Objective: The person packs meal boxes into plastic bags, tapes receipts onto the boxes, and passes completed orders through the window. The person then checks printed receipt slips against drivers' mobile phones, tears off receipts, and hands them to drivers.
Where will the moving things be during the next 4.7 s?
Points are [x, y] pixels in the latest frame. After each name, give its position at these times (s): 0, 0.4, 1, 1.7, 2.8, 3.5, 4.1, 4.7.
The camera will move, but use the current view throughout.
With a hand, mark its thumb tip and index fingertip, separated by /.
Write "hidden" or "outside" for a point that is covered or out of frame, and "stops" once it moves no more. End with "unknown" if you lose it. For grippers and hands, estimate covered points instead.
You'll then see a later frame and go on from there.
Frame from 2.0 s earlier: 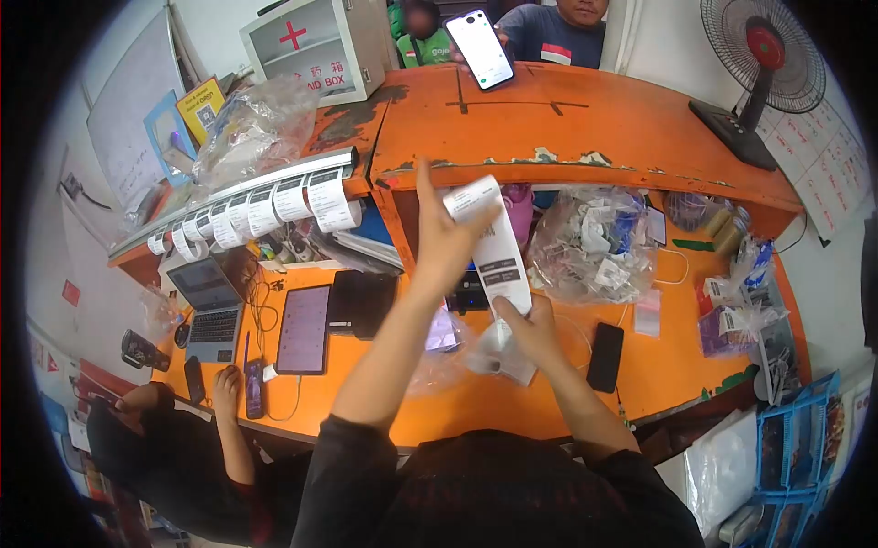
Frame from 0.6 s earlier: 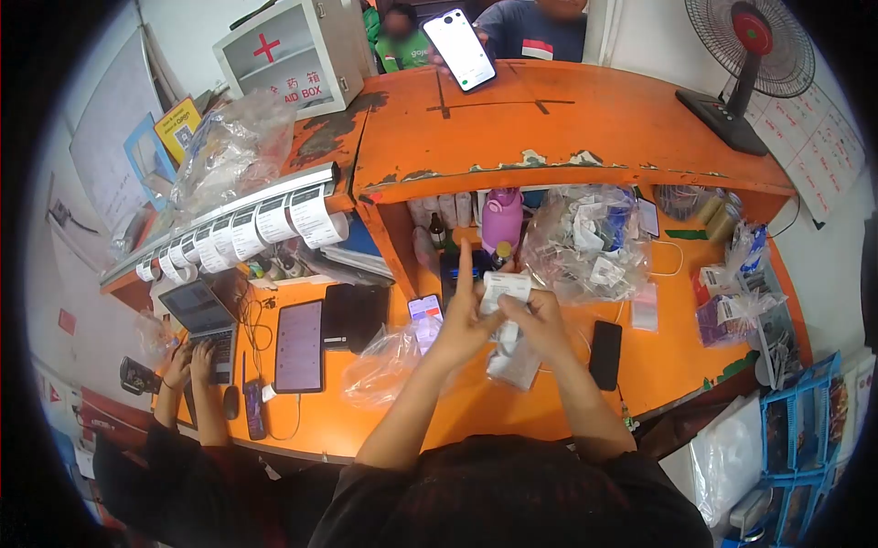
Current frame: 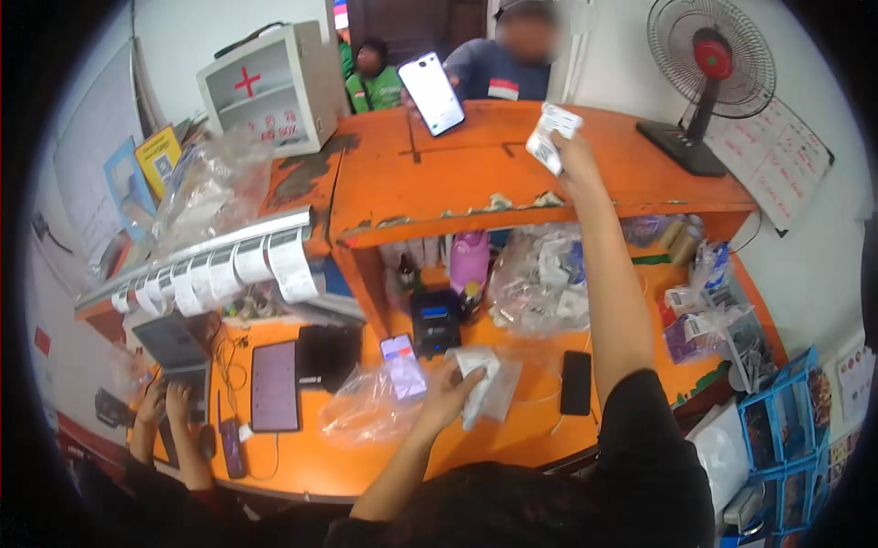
long white printed receipt strip: [477, 381] [469, 372] [475, 360] [459, 336] [449, 244] [431, 345] [475, 333] [470, 233]
crumpled white receipt slip: [551, 136] [537, 122] [530, 122] [512, 93] [512, 93] hidden hidden hidden
left hand: [481, 373]/[483, 358] [470, 366]/[473, 353] [471, 369]/[446, 325] [466, 350]/[445, 300] [428, 127]/[422, 135] [452, 170]/[450, 159] [462, 310]/[468, 298] [460, 163]/[451, 135]
right hand: [552, 129]/[544, 122] [534, 123]/[531, 116] [529, 122]/[524, 116] [517, 169]/[525, 169] [481, 349]/[472, 343] [446, 369]/[437, 376] [495, 338]/[485, 304] [481, 277]/[475, 282]

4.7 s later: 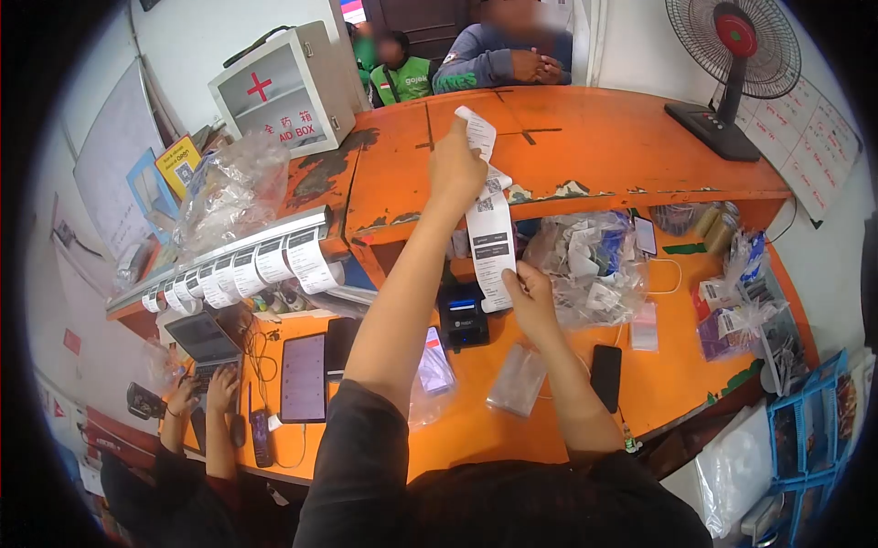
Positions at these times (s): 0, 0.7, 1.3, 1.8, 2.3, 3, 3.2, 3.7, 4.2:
long white printed receipt strip: [490, 226] [400, 283] [239, 419] [158, 353] [164, 342] [171, 329] [169, 332] [177, 329] [249, 382]
left hand: [477, 153]/[465, 126] [377, 293]/[349, 272] [246, 423]/[251, 422] [158, 366]/[161, 362] [160, 382]/[165, 379] [171, 344]/[178, 345] [167, 351]/[173, 350] [182, 340]/[188, 343] [247, 383]/[240, 373]
right hand: [503, 271]/[498, 276] [486, 332]/[482, 309] [247, 436]/[224, 416] [146, 329]/[141, 325] [151, 334]/[149, 338] [161, 285]/[157, 284] [164, 290]/[163, 290] [160, 297]/[164, 288] [163, 299]/[164, 291]

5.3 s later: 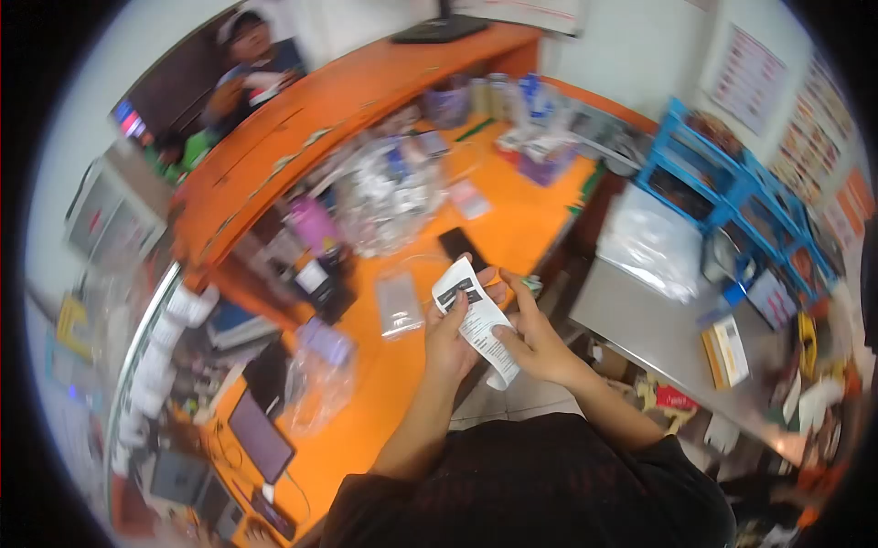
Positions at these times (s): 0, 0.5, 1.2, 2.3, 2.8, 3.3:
long white printed receipt strip: [476, 319] [696, 362] [761, 504] hidden hidden hidden
left hand: [465, 295]/[468, 262] [711, 333]/[719, 320] [790, 469]/[785, 475] unknown
right hand: [500, 332]/[506, 277] [690, 387]/[714, 353] outside unknown

